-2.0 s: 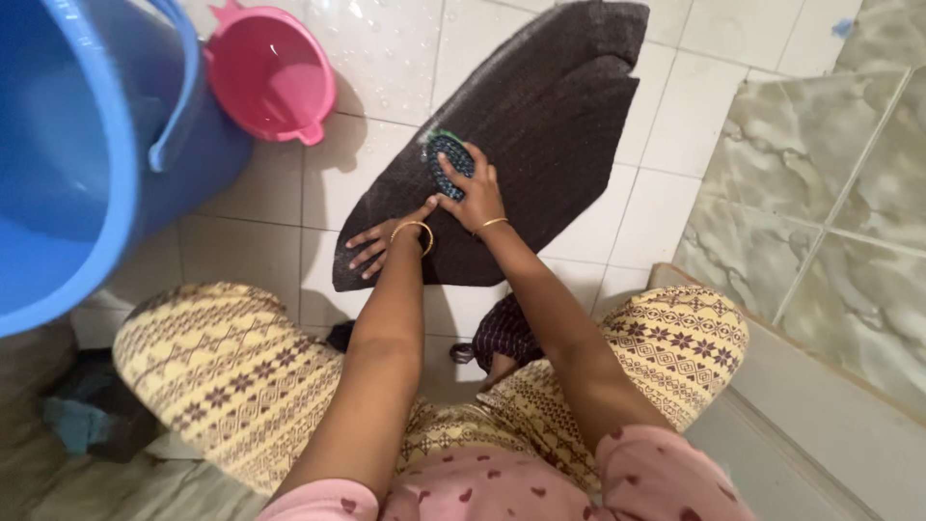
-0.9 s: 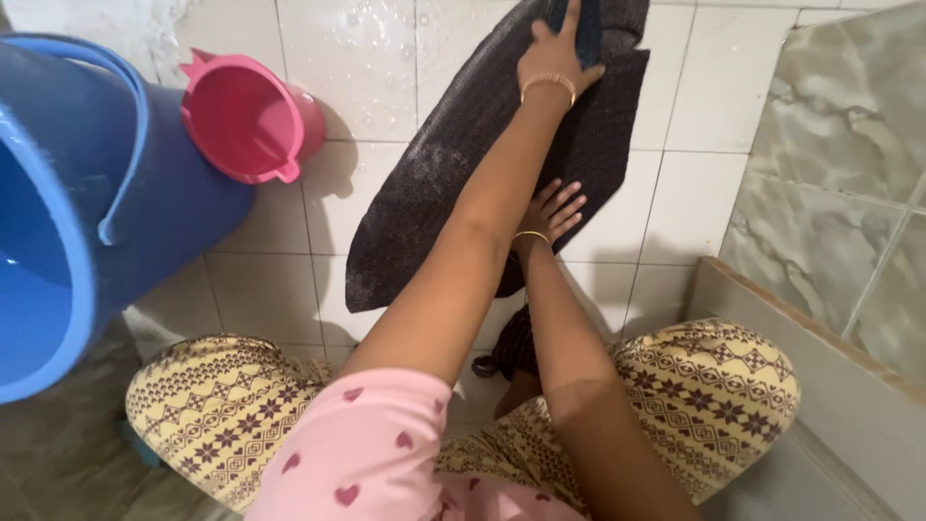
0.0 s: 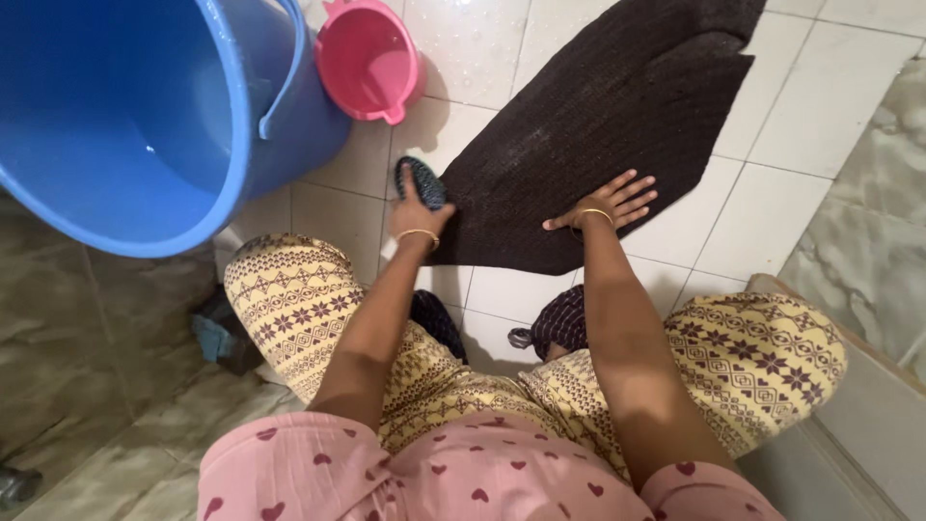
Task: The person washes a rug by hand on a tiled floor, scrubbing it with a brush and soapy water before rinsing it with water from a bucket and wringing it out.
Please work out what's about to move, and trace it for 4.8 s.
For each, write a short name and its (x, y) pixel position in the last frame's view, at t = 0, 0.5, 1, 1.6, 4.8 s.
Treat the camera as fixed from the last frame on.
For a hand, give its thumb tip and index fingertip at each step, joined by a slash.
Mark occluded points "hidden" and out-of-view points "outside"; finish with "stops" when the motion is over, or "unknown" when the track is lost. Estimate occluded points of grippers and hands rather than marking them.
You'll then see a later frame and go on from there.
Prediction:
dark blue scrub brush with green bristles: (420, 182) (541, 152) (449, 240) (647, 89) hidden
left hand: (458, 214)/(407, 164) (560, 205)/(529, 134) (484, 258)/(422, 228) (667, 134)/(641, 53) unknown
right hand: (545, 223)/(637, 176) (553, 219)/(644, 173) (548, 220)/(640, 172) (562, 203)/(644, 171) (538, 240)/(597, 197)

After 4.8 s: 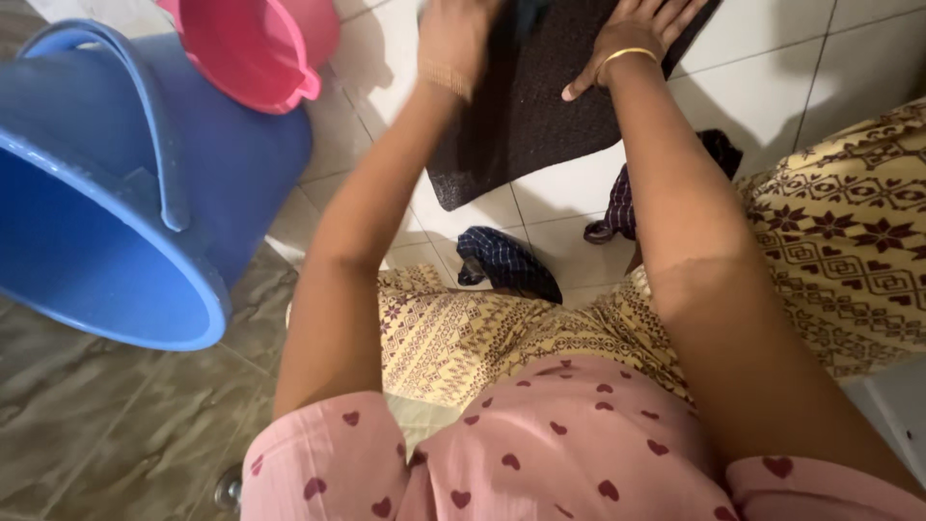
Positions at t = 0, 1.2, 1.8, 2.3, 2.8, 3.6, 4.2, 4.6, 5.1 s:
dark blue scrub brush with green bristles: hidden hidden (484, 168) outside (514, 66) outside outside outside outside
right hand: (568, 91)/outside (570, 81)/outside (565, 70)/outside (571, 50)/outside (518, 95)/(529, 15) outside outside outside outside

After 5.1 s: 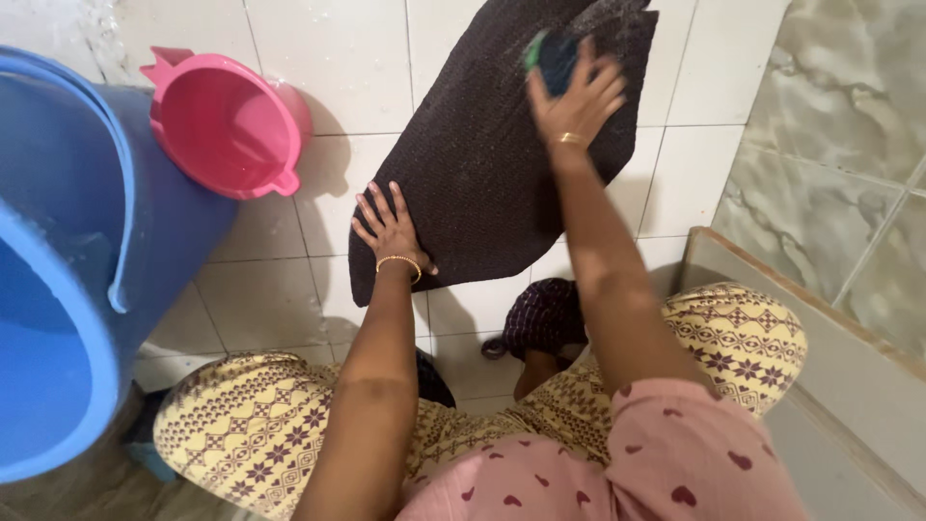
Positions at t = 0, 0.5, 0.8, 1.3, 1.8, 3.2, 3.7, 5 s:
dark blue scrub brush with green bristles: (554, 64) (548, 65) (491, 66) (490, 67) (489, 69) outside (500, 69) outside
right hand: (534, 73)/(589, 42) (529, 75)/(587, 47) (480, 81)/(524, 32) unknown

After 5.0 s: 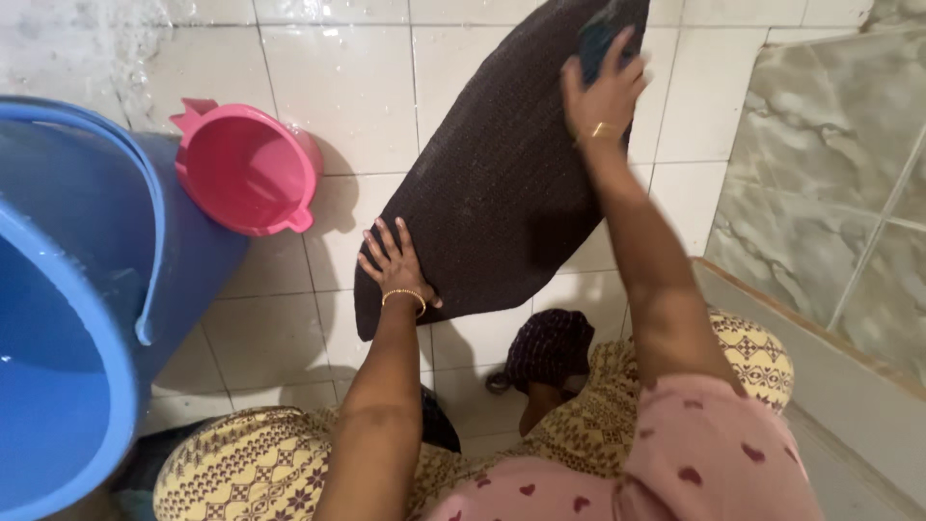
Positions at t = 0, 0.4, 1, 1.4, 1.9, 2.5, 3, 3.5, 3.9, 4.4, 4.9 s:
dark brown rug: (506, 171) (506, 171) (506, 171) (506, 171) (506, 171) (542, 218) (590, 215) (511, 163) stops
dark blue scrub brush with green bristles: (602, 49) (582, 97) (540, 231) (641, 168) (637, 236) (637, 236) (637, 236) (637, 236) (619, 229) (529, 236) (487, 231)
pink plastic mug: (249, 168) (249, 168) (249, 168) (249, 168) (249, 168) (249, 168) (249, 168) (249, 168) (249, 168) (324, 180) (377, 218)
left hand: (440, 307)/(394, 221) (439, 303)/(396, 218) (437, 305)/(395, 217) (438, 315)/(412, 238) (447, 303)/(450, 283) (397, 355)/(391, 340) (435, 326)/(434, 314) (381, 267)/(373, 252) (311, 197)/(309, 202) (301, 192)/(293, 200) (348, 218)/(336, 232)
right hand: (564, 69)/(624, 28) (561, 120)/(606, 70) (529, 262)/(564, 207) (628, 163)/(674, 147) (596, 176)/(648, 162) (672, 159)/(687, 175) (702, 94)/(702, 106) (644, 201)/(689, 156) (604, 261)/(644, 229) (560, 230)/(520, 226) (515, 218)/(473, 223)

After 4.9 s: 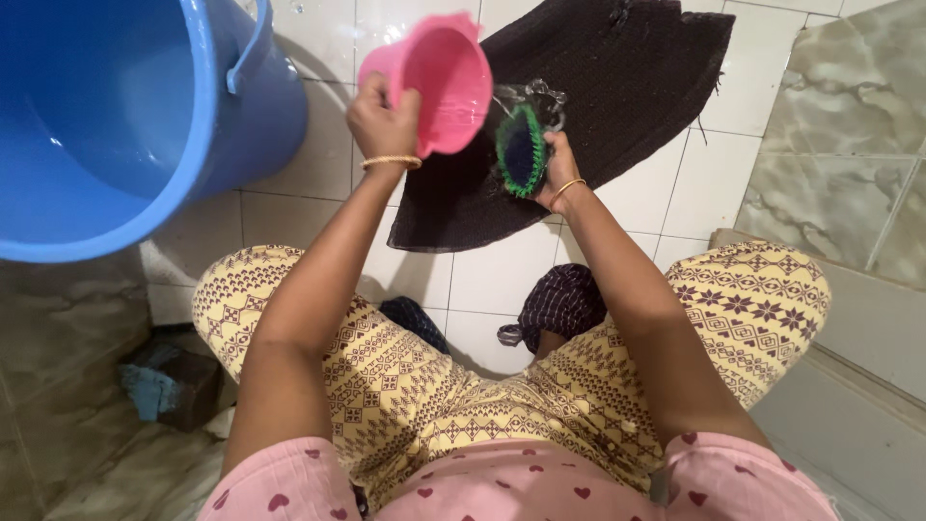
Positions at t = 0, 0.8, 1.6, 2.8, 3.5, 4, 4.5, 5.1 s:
dark brown rug: (561, 113) (561, 113) (561, 113) (561, 113) (561, 113) (546, 116) (532, 113) (512, 126)
dark blue scrub brush with green bristles: (521, 151) (593, 124) (566, 109) (488, 62) (683, 35) (709, 110) stops
pink plastic mug: (431, 87) (335, 62) (320, 83) stops
left hand: (405, 91)/(393, 104) (357, 116)/(360, 125) (467, 247)/(438, 156) (461, 241)/(438, 148) (463, 238)/(439, 146) (462, 238)/(439, 147) (464, 238)/(444, 145) (468, 238)/(447, 147)
right hand: (548, 132)/(508, 145) (569, 144)/(623, 107) (542, 148)/(578, 93) (495, 103)/(515, 47) (661, 71)/(722, 39) (664, 59)/(745, 44) (586, 108)/(603, 102) (489, 163)/(517, 149)

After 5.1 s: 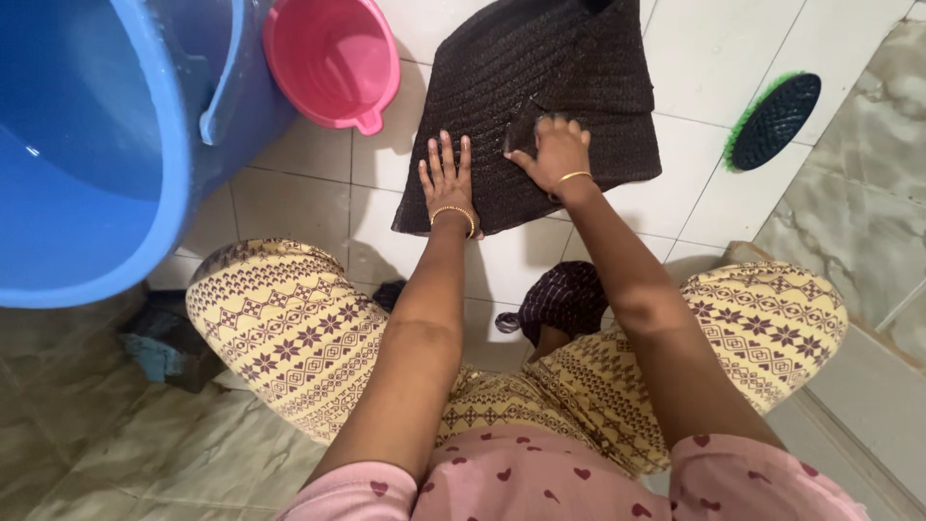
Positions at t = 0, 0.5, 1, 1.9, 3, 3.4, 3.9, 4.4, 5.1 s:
dark brown rug: (535, 109) (525, 115) (532, 106) (537, 104) (519, 167) (516, 172) (512, 174) (504, 177) (500, 187)
left hand: (478, 237)/(463, 136) (468, 223)/(430, 155) (475, 131)/(478, 136) (516, 167)/(508, 95) (462, 165)/(462, 119) (462, 168)/(479, 122) (471, 164)/(491, 141) (488, 216)/(496, 143) (489, 217)/(499, 155)
right hand: (507, 157)/(540, 142) (505, 169)/(539, 129) (537, 206)/(536, 152) (574, 165)/(619, 154) (577, 167)/(594, 138) (556, 178)/(565, 132) (567, 173)/(562, 161) (524, 224)/(538, 168) (519, 225)/(531, 161)

